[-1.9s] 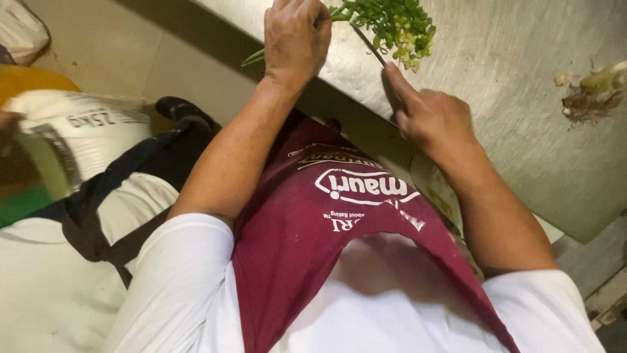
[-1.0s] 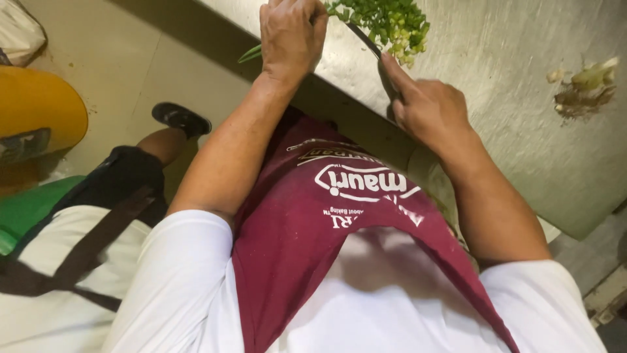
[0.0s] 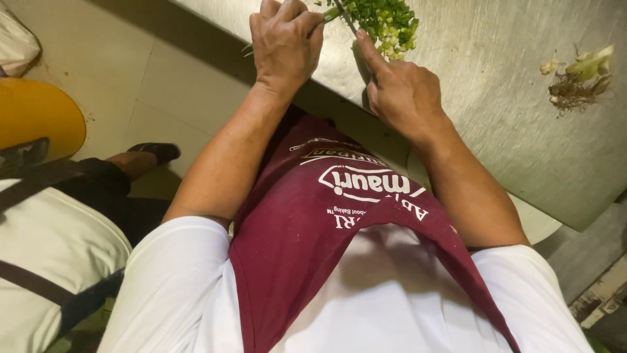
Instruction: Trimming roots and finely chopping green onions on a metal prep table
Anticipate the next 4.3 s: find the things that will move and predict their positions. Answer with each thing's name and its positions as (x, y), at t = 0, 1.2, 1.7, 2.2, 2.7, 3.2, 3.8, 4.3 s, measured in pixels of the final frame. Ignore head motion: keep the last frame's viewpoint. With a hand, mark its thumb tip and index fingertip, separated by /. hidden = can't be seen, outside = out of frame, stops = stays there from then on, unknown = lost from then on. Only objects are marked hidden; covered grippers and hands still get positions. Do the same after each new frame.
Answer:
lime-green utility knife: (360, 39) (378, 61) (366, 46) (351, 44) (370, 62) (369, 56) (357, 53) (367, 57)
left hand: (323, 20)/(318, 28) (321, 19)/(311, 24) (316, 21)/(315, 25) (318, 22)/(306, 25) (304, 20)/(309, 19) (301, 20)/(302, 26) (295, 28)/(305, 25) (297, 23)/(295, 28)
right hand: (378, 82)/(360, 33) (395, 102)/(380, 58) (382, 91)/(367, 44) (377, 87)/(357, 41) (389, 101)/(367, 55) (387, 101)/(370, 55) (381, 92)/(358, 47) (386, 101)/(367, 54)

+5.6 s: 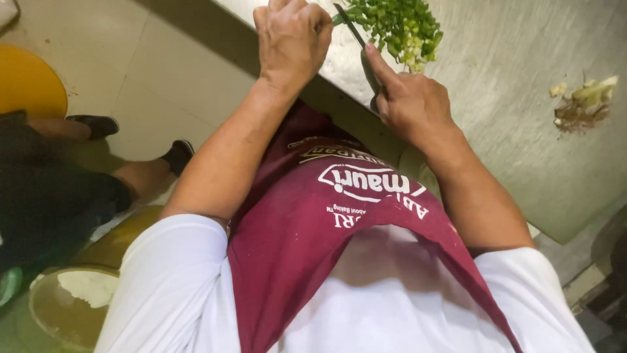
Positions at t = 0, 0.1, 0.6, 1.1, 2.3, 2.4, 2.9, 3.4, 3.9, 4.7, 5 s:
lime-green utility knife: (367, 50) (387, 76) (388, 61) (368, 48) (354, 51) (376, 69) (398, 62) (399, 41) (561, 120) outside outside
bunch of green onion stalks: (330, 24) (333, 34) (332, 20) (329, 25) (322, 24) (326, 31) (319, 32) (319, 47) (456, 73) (609, 91) (539, 127)
clump of onion root trimmings: (585, 106) (585, 106) (585, 106) (585, 106) (585, 106) (585, 106) (585, 106) (585, 106) (585, 106) (581, 132) (508, 160)
left hand: (324, 24)/(320, 36) (322, 23)/(317, 37) (338, 25)/(327, 30) (322, 30)/(318, 36) (314, 27)/(312, 38) (312, 27)/(310, 39) (328, 40)/(318, 38) (313, 37)/(302, 44) (448, 73)/(473, 72) (617, 147)/(601, 143) (554, 175)/(533, 172)
right hand: (390, 102)/(372, 54) (406, 115)/(387, 66) (406, 108)/(391, 59) (389, 97)/(372, 47) (377, 96)/(358, 55) (392, 105)/(374, 63) (420, 108)/(403, 59) (418, 88)/(403, 37) (531, 149)/(571, 118) outside outside

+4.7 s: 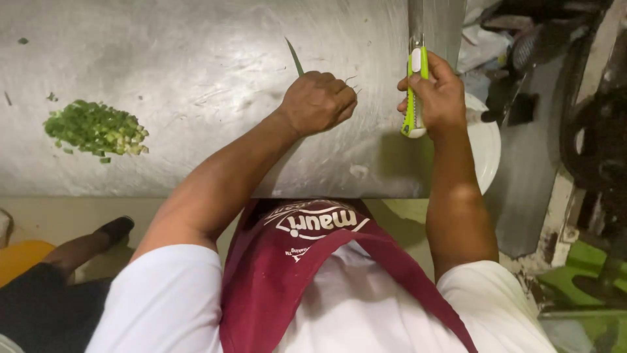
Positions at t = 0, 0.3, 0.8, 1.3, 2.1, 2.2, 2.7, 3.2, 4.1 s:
lime-green utility knife: (416, 74) (403, 126) (374, 213) (332, 234) (414, 227) (407, 211) (377, 204) (382, 203) hidden
bunch of green onion stalks: (297, 63) (269, 126) (230, 212) (199, 282) hidden hidden hidden hidden (255, 216)
clump of onion root trimmings: (338, 95) (284, 160) (260, 237) (167, 272) (256, 229) (257, 231) (251, 233) (251, 225) (252, 210)
left hand: (355, 98)/(341, 102) (305, 160)/(293, 164) (269, 245)/(269, 248) (145, 255)/(153, 280) (254, 217)/(258, 221) (252, 218)/(259, 225) (244, 217)/(257, 227) (252, 232)/(264, 232) (240, 201)/(254, 207)
right hand: (413, 80)/(421, 56) (417, 116)/(396, 116) (382, 194)/(356, 194) (330, 207)/(315, 199) (426, 213)/(412, 203) (418, 204)/(393, 198) (381, 238)/(357, 183) (370, 229)/(354, 213) (329, 104)/(343, 58)

